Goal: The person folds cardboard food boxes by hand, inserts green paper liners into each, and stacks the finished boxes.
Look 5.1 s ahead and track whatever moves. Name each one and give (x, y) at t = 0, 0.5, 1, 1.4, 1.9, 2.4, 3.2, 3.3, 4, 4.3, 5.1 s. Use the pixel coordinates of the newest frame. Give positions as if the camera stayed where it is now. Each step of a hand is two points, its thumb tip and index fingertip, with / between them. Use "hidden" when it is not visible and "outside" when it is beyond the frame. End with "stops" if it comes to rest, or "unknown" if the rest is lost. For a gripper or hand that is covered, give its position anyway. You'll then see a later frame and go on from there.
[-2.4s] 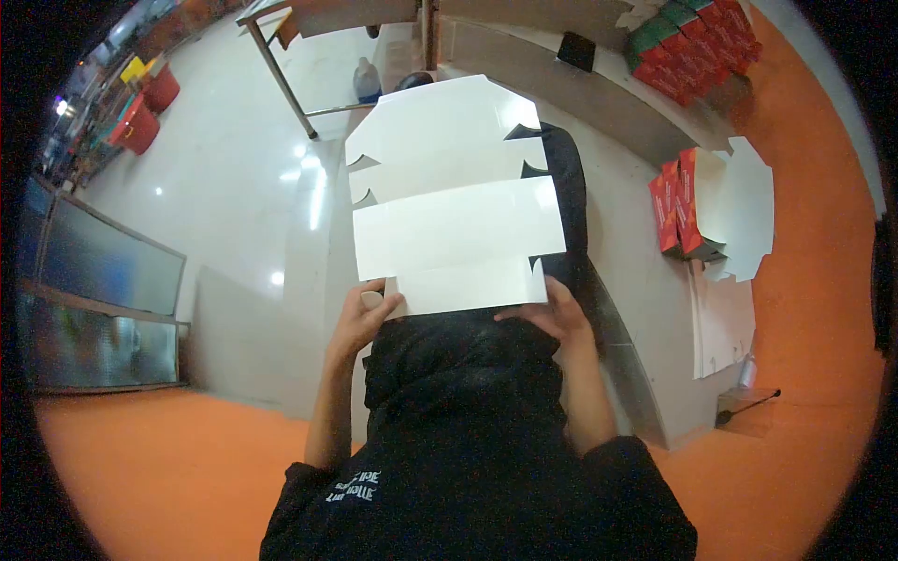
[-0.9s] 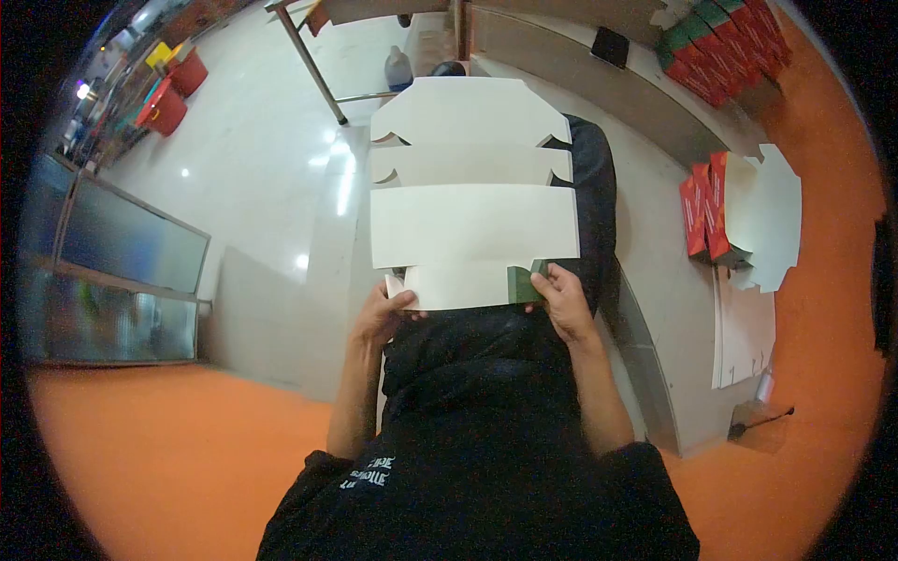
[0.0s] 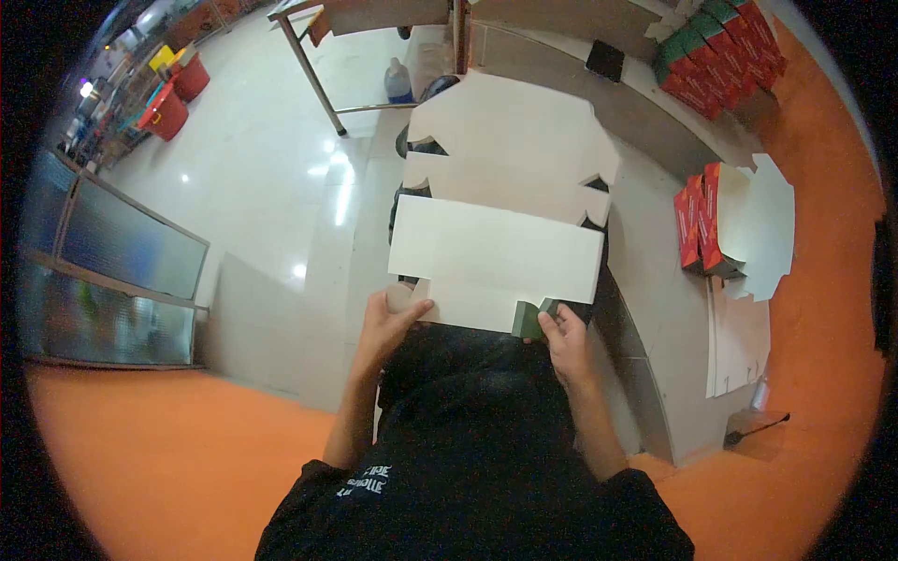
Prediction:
stack of flat white cardboard box blanks: (502, 208) (513, 217) (513, 219) (499, 213) (503, 212) (503, 211) (507, 213) (507, 213) (512, 213) (517, 218) (532, 222)
left hand: (428, 300)/(421, 298) (442, 305)/(425, 307) (447, 306)/(427, 310) (445, 298)/(417, 281) (438, 297)/(418, 281) (434, 300)/(434, 301) (427, 255)/(396, 243) (435, 240)/(401, 227) (453, 238)/(429, 225) (447, 238)/(423, 218) (497, 252)/(487, 241)
right hand: (541, 313)/(535, 308) (561, 316)/(576, 303) (576, 319)/(585, 304) (575, 314)/(586, 294) (573, 330)/(577, 295) (577, 334)/(574, 302) (579, 328)/(584, 298) (592, 295)/(600, 273) (569, 265)/(586, 259) (573, 268)/(593, 258) (578, 277)/(598, 256)

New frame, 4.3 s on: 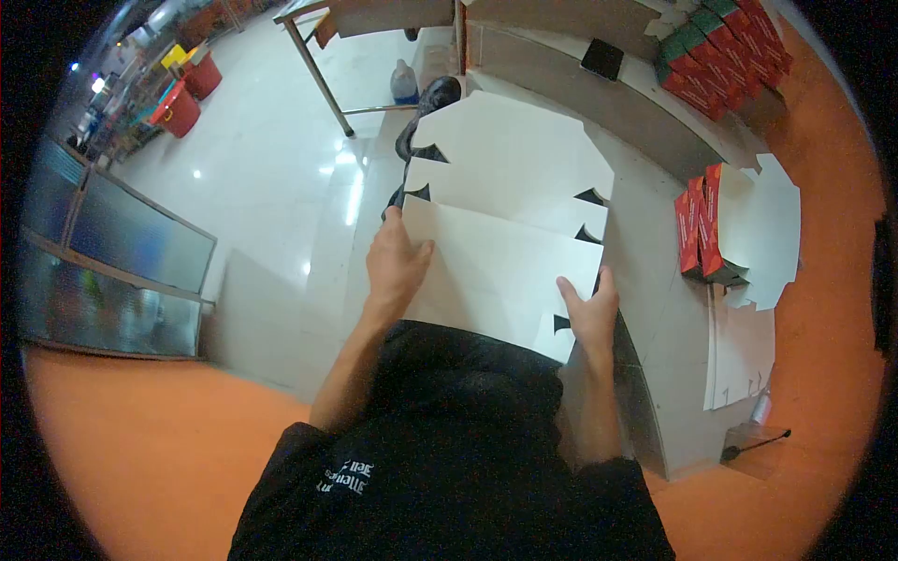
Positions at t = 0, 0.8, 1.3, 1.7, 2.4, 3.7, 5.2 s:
left hand: (428, 243)/(404, 222) (480, 260)/(470, 248) (449, 250)/(435, 221) (453, 249)/(436, 223) (430, 247)/(428, 232) (416, 238)/(420, 224) (543, 334)/(551, 297)
right hand: (561, 280)/(584, 270) (564, 290)/(588, 268) (564, 283)/(577, 261) (563, 283)/(574, 265) (561, 262)/(577, 252) (550, 253)/(541, 261) (566, 285)/(548, 275)

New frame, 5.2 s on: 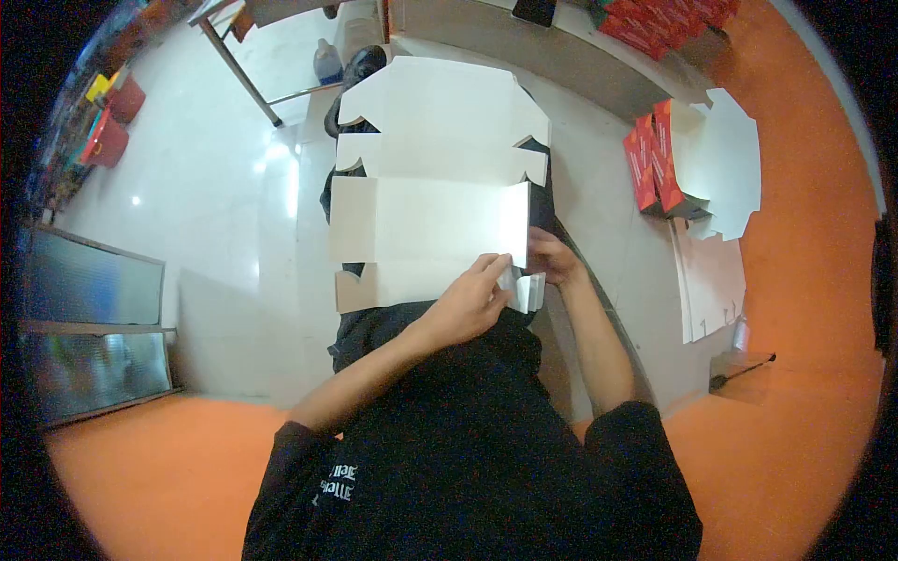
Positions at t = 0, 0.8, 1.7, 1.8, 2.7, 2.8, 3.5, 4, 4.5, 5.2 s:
left hand: (509, 294)/(511, 254) (495, 273)/(479, 249) (499, 261)/(493, 229) (508, 271)/(509, 233) (367, 227)/(345, 209) (370, 230)/(346, 209) (376, 226)/(346, 206) (377, 234)/(337, 207) (346, 267)/(367, 189) (345, 268)/(367, 194)
right hand: (524, 238)/(504, 231) (492, 237)/(487, 232) (522, 228)/(513, 224) (530, 219)/(522, 216) (526, 219)/(516, 207) (523, 218)/(518, 206) (520, 219)/(536, 198) (523, 225)/(543, 208) (529, 262)/(521, 193) (532, 263)/(517, 204)

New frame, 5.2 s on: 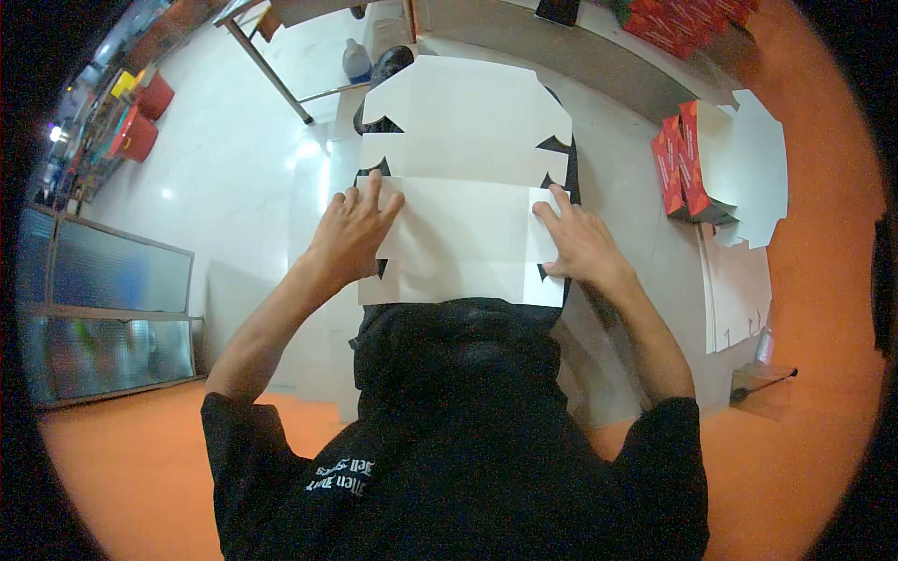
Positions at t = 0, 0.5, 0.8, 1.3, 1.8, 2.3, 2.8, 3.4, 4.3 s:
left hand: (367, 265)/(389, 194) (363, 250)/(395, 205) (371, 253)/(392, 208) (390, 158)/(355, 139) (402, 155)/(373, 140) (425, 136)/(422, 128) (400, 151)/(392, 131) (433, 137)/(423, 122) (411, 157)/(416, 148)

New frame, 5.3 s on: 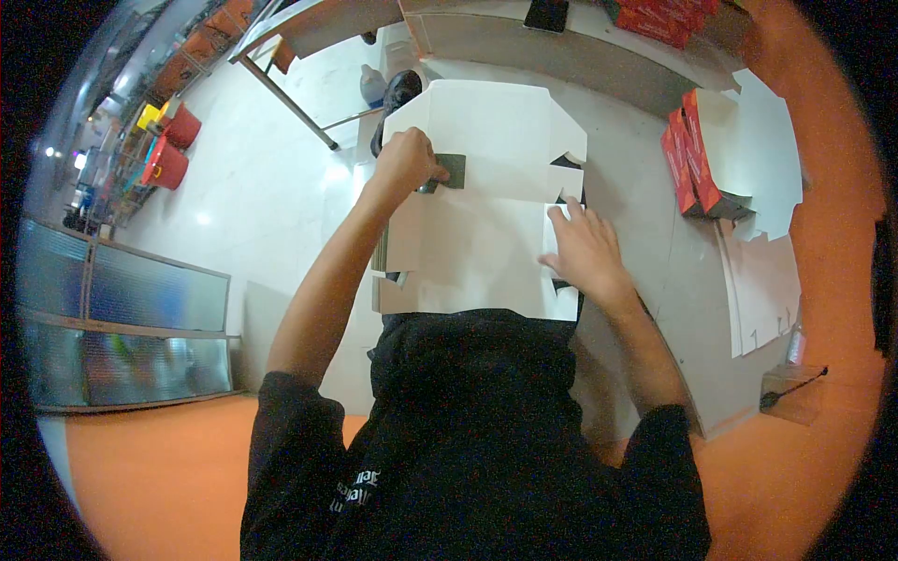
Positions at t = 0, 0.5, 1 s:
right hand: (550, 260)/(556, 217) (442, 162)/(458, 155) (444, 163)/(469, 156)

